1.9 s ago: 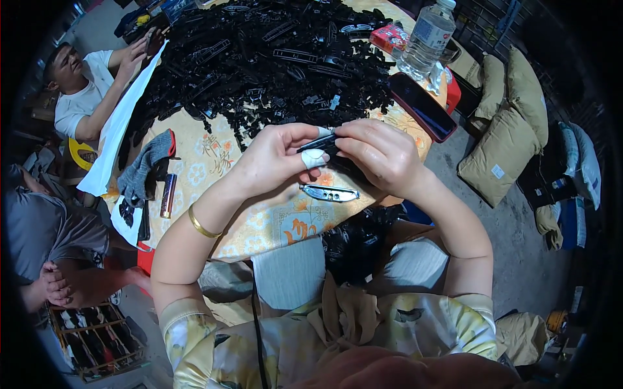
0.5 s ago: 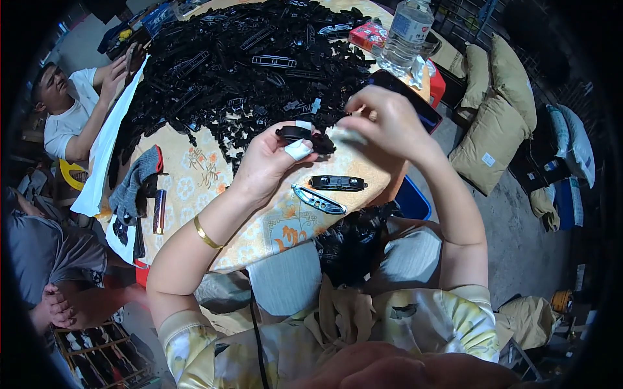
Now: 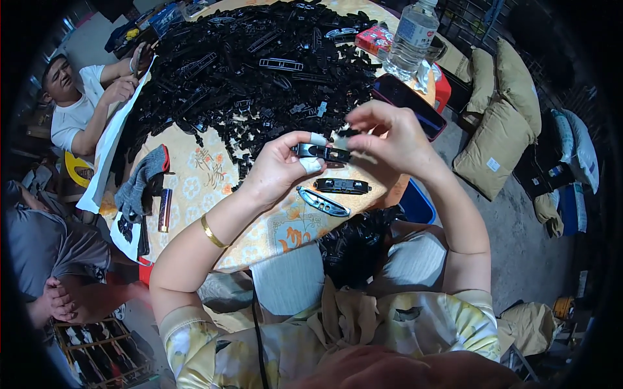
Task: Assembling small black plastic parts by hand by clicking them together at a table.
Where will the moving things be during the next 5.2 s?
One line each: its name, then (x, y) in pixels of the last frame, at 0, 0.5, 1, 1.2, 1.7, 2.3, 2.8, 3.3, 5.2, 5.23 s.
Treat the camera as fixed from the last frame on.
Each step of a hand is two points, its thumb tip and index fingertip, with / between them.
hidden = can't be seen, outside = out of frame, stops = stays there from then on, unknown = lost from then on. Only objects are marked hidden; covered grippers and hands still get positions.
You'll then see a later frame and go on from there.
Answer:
black plastic shell: (321, 153) (307, 145) (314, 151) (323, 161) (323, 176) stops
black plastic shell: hidden hidden hidden hidden (313, 72) (299, 134) (309, 143) (304, 142) (322, 166) (322, 166)
small black plastic insert: (348, 132) (320, 142) hidden hidden hidden hidden hidden hidden hidden hidden
small black plastic insert: hidden hidden hidden hidden hidden hidden (336, 132) (315, 141) hidden hidden
left hand: (319, 164)/(321, 143) (314, 156)/(314, 135) (316, 159)/(317, 138) (323, 166)/(327, 151) (311, 149)/(309, 124) (307, 140)/(306, 127) (310, 150)/(311, 133) (312, 152)/(312, 129) (297, 133)/(305, 113) (295, 131)/(301, 114)
right hand: (349, 144)/(351, 127) (330, 158)/(330, 149) (327, 161)/(328, 143) (332, 116)/(334, 114) (333, 82)/(332, 75) (375, 117)/(376, 109) (345, 126)/(345, 117) (332, 154)/(327, 144) (332, 126)/(331, 118) (336, 127)/(336, 116)

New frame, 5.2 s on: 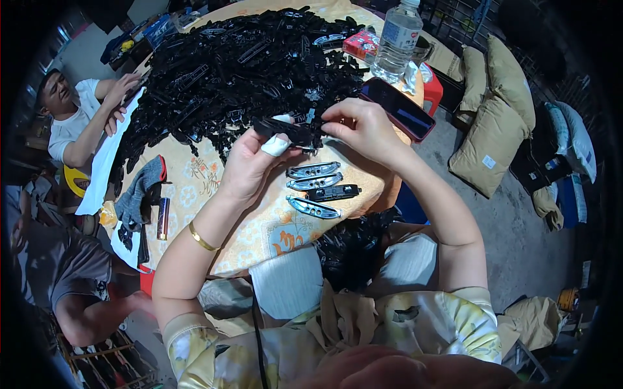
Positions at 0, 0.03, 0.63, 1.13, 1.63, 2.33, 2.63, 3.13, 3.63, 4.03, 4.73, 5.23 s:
black plastic shell with shiny side: (313, 207) (313, 207) (313, 207) (313, 207) (313, 207) (323, 220) (330, 222) hidden hidden hidden hidden hidden
black plastic shell: (314, 182) (314, 182) (314, 182) (314, 182) (314, 182) (329, 190) hidden hidden hidden hidden hidden hidden
black plastic shell: (283, 131) (287, 132) (295, 146) (286, 142) (293, 149) (336, 175) (344, 185) hidden hidden hidden hidden hidden
black plastic shell: hidden hidden hidden hidden hidden hidden hidden (303, 95) (298, 154) (297, 163) (306, 160) (289, 156)
small black plastic insert: (317, 126) (318, 126) (309, 121) (298, 136) hidden hidden hidden hidden hidden hidden hidden hidden
small black plastic insert: hidden hidden hidden hidden hidden hidden hidden hidden hidden hidden (333, 120) (302, 154)
left hand: (285, 140)/(292, 121) (283, 139)/(290, 123) (295, 151)/(293, 133) (292, 151)/(289, 128) (294, 157)/(288, 130) (333, 232)/(329, 170) (334, 232)/(339, 182) (340, 244)/(345, 197) (296, 161)/(296, 141) (302, 165)/(297, 141) (304, 164)/(304, 151) (299, 160)/(297, 141)
right hand: (320, 132)/(319, 125) (324, 133)/(323, 122) (317, 130)/(317, 119) (308, 149)/(307, 137) (303, 158)/(302, 136) (329, 133)/(325, 126) (302, 73)/(307, 64) (310, 95)/(299, 87) (322, 152)/(320, 144) (337, 132)/(342, 114) (337, 125)/(337, 114) (320, 160)/(319, 154)

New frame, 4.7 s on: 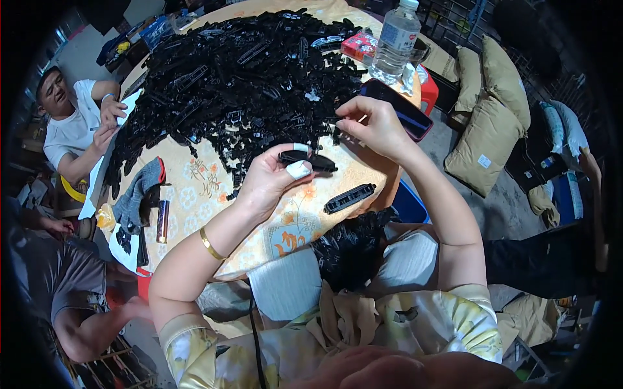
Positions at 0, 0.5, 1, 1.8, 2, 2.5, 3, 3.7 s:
black plastic shell: (308, 160) (291, 157) (295, 151) (300, 152) (303, 159) (323, 181) (326, 193) (326, 193)
small black plastic insert: (334, 121) (304, 155) (310, 146) hidden hidden hidden hidden hidden
left hand: (305, 164)/(305, 151) (300, 161)/(299, 142) (297, 162)/(293, 139) (297, 163)/(292, 141) (294, 167)/(290, 146) (318, 190)/(316, 169) (315, 187)/(314, 172) (287, 146)/(293, 128)
right hand: (338, 126)/(338, 115) (322, 161)/(321, 155) (324, 149)/(327, 143) (308, 166)/(308, 145) (304, 173)/(301, 151) (319, 107)/(320, 97) (298, 79)/(300, 69) (316, 138)/(309, 141)

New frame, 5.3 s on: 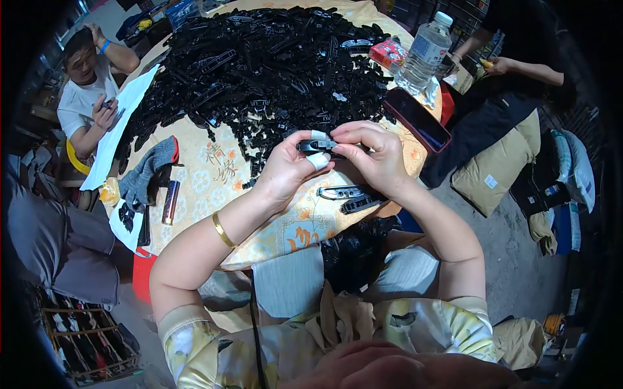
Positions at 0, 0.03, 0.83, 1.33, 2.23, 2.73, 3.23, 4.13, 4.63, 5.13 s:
black plastic shell: (316, 146) (316, 145) (336, 149) (357, 174) stops
black plastic shell: hidden hidden hidden hidden (316, 139) (335, 151) (328, 148) (318, 165) (329, 155) (341, 171)
small black plastic insert: (340, 96) (340, 96) (340, 96) (340, 96) (340, 96) (335, 96) (337, 109) (327, 150) hidden hidden
left hand: (325, 158)/(323, 139) (325, 158)/(322, 138) (335, 159)/(334, 132) (326, 177)/(341, 167) (312, 136)/(314, 128) (322, 158)/(323, 140) (321, 156)/(320, 137) (316, 147)/(328, 157) (324, 168)/(326, 148) (323, 181)/(336, 162)
right hand: (336, 150)/(337, 142) (336, 150)/(337, 142) (339, 162)/(339, 141) (351, 101)/(352, 93) (337, 146)/(345, 136) (339, 96)/(339, 86) (342, 115)/(338, 96) (345, 169)/(335, 159) (340, 161)/(342, 139) (330, 76)/(336, 67)

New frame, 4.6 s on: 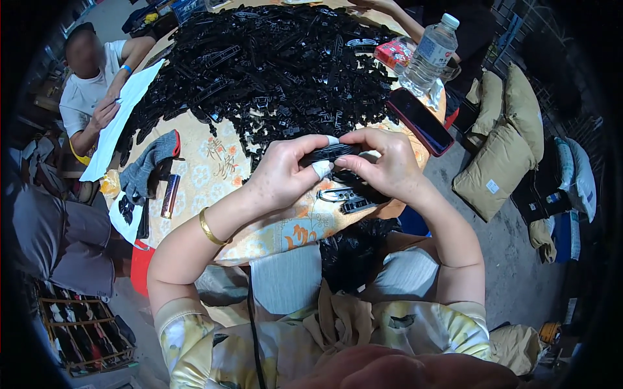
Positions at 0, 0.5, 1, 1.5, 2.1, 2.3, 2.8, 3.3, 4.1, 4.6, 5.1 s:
black plastic shell: (328, 154) (340, 170) (335, 175) (335, 175) (335, 175) (335, 175) (335, 175) (335, 175) (335, 175) (335, 175) hidden
black plastic shell: hidden hidden (337, 59) (306, 122) (322, 136) (318, 134) (314, 134) (326, 145) (325, 170) stops
black plastic shell: hidden hidden hidden hidden hidden hidden hidden hidden (317, 87) (294, 118) (295, 119)
small black plastic insert: hidden hidden hidden hidden (341, 124) (323, 134) hidden hidden hidden hidden hidden
left hand: (324, 167)/(327, 147) (323, 180)/(337, 161) (324, 144)/(321, 125) (301, 119)/(305, 110) (312, 143)/(315, 120) (317, 147)/(319, 123) (314, 139)/(314, 117) (317, 150)/(316, 129) (307, 128)/(310, 116) (293, 115)/(290, 110) (294, 119)/(286, 96)
right hand: (341, 161)/(343, 138) (333, 75)/(340, 67) (342, 66)/(345, 49) (361, 136)/(379, 125) (345, 138)/(343, 119) (333, 147)/(336, 135) (333, 152)/(330, 139) (332, 121)/(332, 112) (335, 87)/(333, 88) (319, 117)/(319, 116) (319, 124)/(322, 118)

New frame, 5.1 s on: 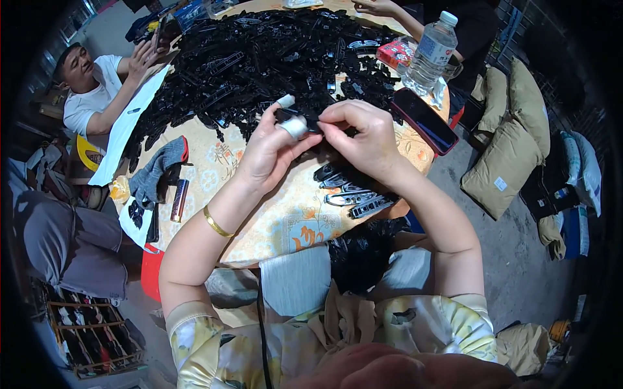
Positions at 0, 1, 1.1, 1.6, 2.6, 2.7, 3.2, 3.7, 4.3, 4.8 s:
black plastic shell: (300, 123) (313, 134) (302, 138) (306, 160) hidden hidden hidden hidden hidden hidden
small black plastic insert: (314, 124) (326, 129) (319, 137) (321, 145) hidden hidden hidden hidden hidden hidden
left hand: (299, 123)/(291, 100) (304, 122)/(309, 106) (292, 113)/(308, 109) (312, 134)/(323, 144) (360, 233)/(375, 196) (360, 239)/(377, 204) (306, 163)/(289, 116) (342, 62)/(332, 50) (297, 71)/(302, 60) (263, 99)/(265, 77)
right hand: (324, 126)/(326, 120) (341, 138)/(335, 130) (339, 143)/(332, 137) (341, 157)/(327, 150) (384, 208)/(365, 180) (387, 212)/(371, 195) (338, 144)/(338, 116) (357, 133)/(354, 102) (333, 153)/(328, 145) (334, 148)/(335, 138)

